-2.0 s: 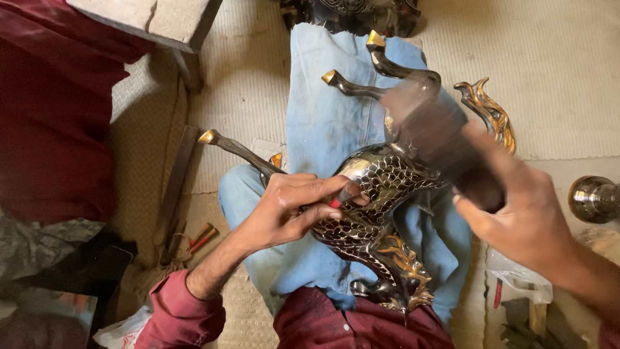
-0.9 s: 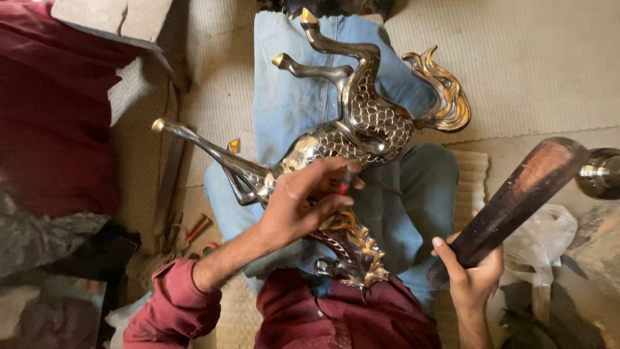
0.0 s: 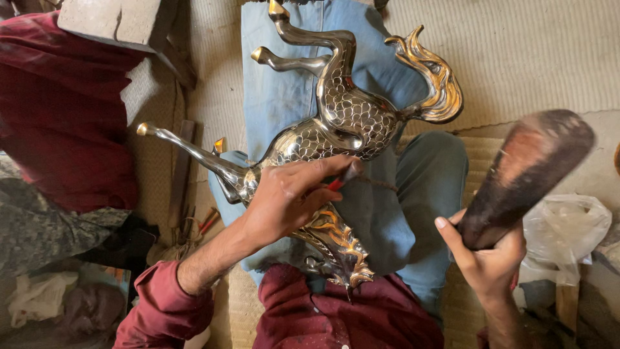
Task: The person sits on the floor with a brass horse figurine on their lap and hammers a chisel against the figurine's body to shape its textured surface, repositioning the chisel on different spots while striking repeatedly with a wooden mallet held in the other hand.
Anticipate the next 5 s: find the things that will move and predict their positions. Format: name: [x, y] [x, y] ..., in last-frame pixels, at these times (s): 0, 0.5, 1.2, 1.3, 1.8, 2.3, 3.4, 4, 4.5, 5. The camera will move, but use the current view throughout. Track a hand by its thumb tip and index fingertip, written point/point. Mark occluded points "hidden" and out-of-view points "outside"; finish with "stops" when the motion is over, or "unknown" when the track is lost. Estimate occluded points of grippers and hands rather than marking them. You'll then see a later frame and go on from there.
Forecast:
dark wooden mallet: [518, 184] [546, 200] [483, 130] [406, 169] [425, 155] [426, 161] [407, 187] [414, 190] [454, 184] [467, 208]
small chisel with red band: [341, 180] [343, 183] [347, 184] [346, 185] [347, 186] [347, 188] [341, 195] [344, 194] [353, 189] [305, 174]
left hand: [337, 198]/[349, 157] [335, 201]/[349, 163] [326, 199]/[357, 163] [332, 199]/[357, 162] [326, 202]/[357, 168] [324, 200]/[358, 165] [333, 207]/[354, 185] [337, 205]/[360, 176] [333, 201]/[361, 174] [313, 187]/[300, 150]
right hand: [444, 222]/[463, 220] [473, 203]/[557, 170] [438, 196]/[452, 161] [439, 209]/[441, 167] [434, 203]/[446, 152] [442, 205]/[455, 161] [456, 215]/[438, 178] [456, 220]/[448, 180] [451, 224]/[466, 186] [418, 219]/[437, 213]

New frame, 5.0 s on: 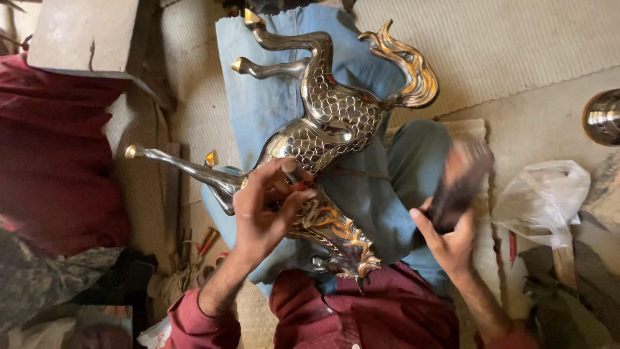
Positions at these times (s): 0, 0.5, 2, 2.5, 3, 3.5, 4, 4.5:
dark wooden mallet: [457, 191] [417, 168] [394, 173] [373, 157] [372, 151] [397, 134] [391, 166] [404, 165]
small chisel with red band: [298, 179] [305, 179] hidden [316, 183] [319, 182] [322, 181] [321, 185] [325, 180]
left hand: [308, 192]/[290, 157] [312, 188]/[303, 163] [320, 192]/[316, 179] [320, 189]/[317, 165] [322, 188]/[324, 160] [319, 191]/[322, 165] [323, 189]/[328, 166] [317, 196]/[325, 162]
right hand: [413, 209]/[430, 199] [433, 196]/[452, 149] [448, 180]/[380, 151] [419, 176]/[389, 126] [429, 176]/[393, 122] [454, 171]/[399, 137] [457, 186]/[413, 142] [451, 204]/[430, 138]

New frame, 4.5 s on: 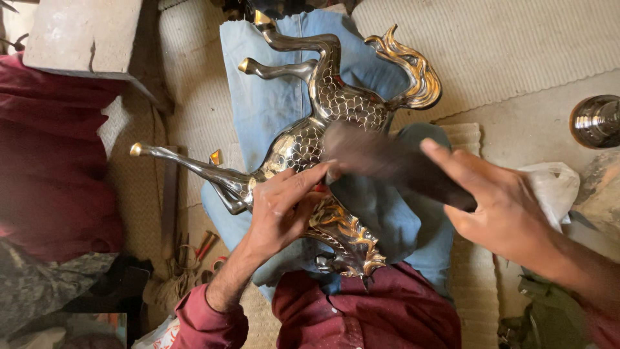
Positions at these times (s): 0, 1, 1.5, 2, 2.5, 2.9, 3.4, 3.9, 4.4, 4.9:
dark wooden mallet: [402, 168] [423, 180] [462, 177] [486, 123] [366, 156] [383, 125] [461, 85] [396, 108] [370, 155] [380, 166]
small chisel with red band: [325, 182] [300, 181] [302, 183] [309, 182] [311, 183] [309, 184] [309, 184] [310, 185] [312, 186] [315, 189]
left hand: [316, 199]/[325, 164] [306, 191]/[304, 171] [302, 197]/[300, 165] [312, 194]/[308, 163] [315, 195]/[306, 166] [314, 195]/[311, 165] [313, 195]/[310, 158] [312, 198]/[308, 164] [315, 197]/[312, 163] [317, 198]/[313, 167]
right hand: [447, 205]/[428, 141] [435, 212]/[450, 164] [428, 209]/[452, 198] [438, 186]/[473, 152] [409, 179]/[390, 125] [427, 169]/[422, 104] [452, 144]/[493, 70] [410, 169]/[411, 96] [416, 191]/[394, 131] [433, 195]/[405, 137]

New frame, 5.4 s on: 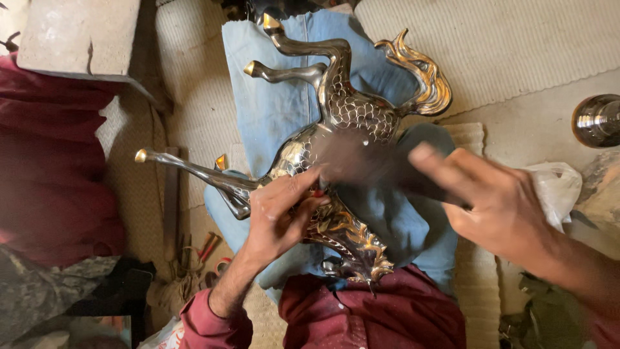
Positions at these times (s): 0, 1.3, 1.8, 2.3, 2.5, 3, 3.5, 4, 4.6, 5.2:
dark wooden mallet: [395, 170] [465, 181] [449, 136] [375, 123] [366, 128] [382, 117] [395, 130] [392, 152] [403, 156] [425, 149]
small chisel with red band: [320, 189] [305, 180] [308, 177] [310, 175] [310, 174] [314, 173] [317, 176] [319, 177] [325, 178] [328, 176]
left hand: [319, 199]/[320, 168] [313, 191]/[308, 164] [314, 188]/[307, 158] [313, 188]/[306, 160] [314, 188]/[309, 158] [316, 187]/[313, 157] [322, 186]/[319, 153] [325, 185]/[320, 156] [323, 189]/[324, 160] [324, 187]/[332, 155]
right hand: [450, 200]/[421, 147] [424, 208]/[449, 190] [436, 179]/[482, 126] [411, 167]/[408, 99] [412, 168]/[391, 102] [423, 168]/[406, 94] [432, 173]/[418, 108] [455, 177]/[415, 125] [462, 184]/[425, 126] [462, 188]/[451, 119]

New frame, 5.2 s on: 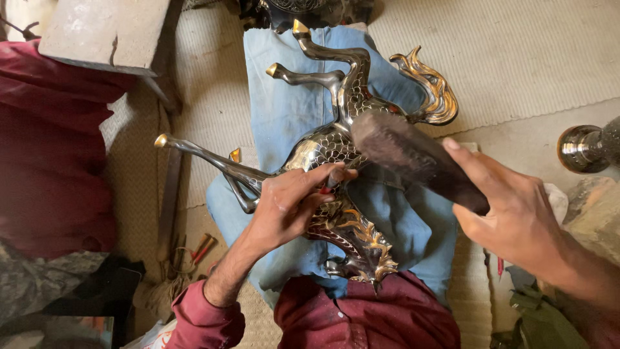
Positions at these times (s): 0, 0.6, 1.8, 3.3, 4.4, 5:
dark wooden mallet: [424, 163] [433, 185] [388, 178] [423, 141] [415, 181] [420, 187]
small chisel with red band: [329, 184] [306, 176] [319, 188] [329, 186] stops
left hand: [324, 196]/[335, 163] [312, 187]/[313, 163] [321, 200]/[326, 170] [326, 203]/[334, 168] [329, 203]/[348, 167] [330, 202]/[345, 169]
right hand: [457, 203]/[450, 135] [444, 212]/[459, 167] [433, 211]/[418, 173] [432, 193]/[443, 121] [450, 204]/[445, 154] [442, 213]/[447, 165]

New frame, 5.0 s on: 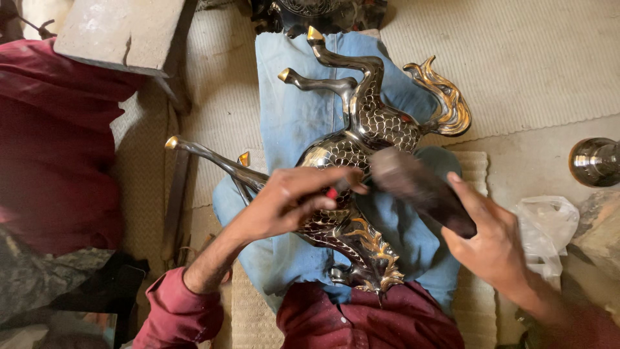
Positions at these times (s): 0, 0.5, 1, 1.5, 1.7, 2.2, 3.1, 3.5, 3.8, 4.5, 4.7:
dark wooden mallet: [426, 194] [472, 196] [504, 158] [390, 162] [430, 134] [390, 170] [398, 173] [406, 179] [430, 169] [423, 170] [482, 147]
left hand: [336, 207]/[352, 175] [330, 205]/[338, 167] [328, 205]/[337, 168] [332, 206]/[341, 164] [334, 205]/[345, 165] [337, 204]/[344, 166] [338, 207]/[350, 167] [340, 207]/[349, 171] [339, 207]/[355, 169] [329, 202]/[340, 159] [327, 204]/[338, 160]
right hand: [448, 221]/[455, 173] [433, 226]/[464, 199] [434, 206]/[453, 187] [427, 205]/[417, 160] [426, 189]/[432, 158] [438, 199]/[421, 156] [437, 203]/[420, 154] [452, 203]/[430, 155] [451, 208]/[457, 148] [429, 202]/[449, 157] [438, 192]/[468, 159]

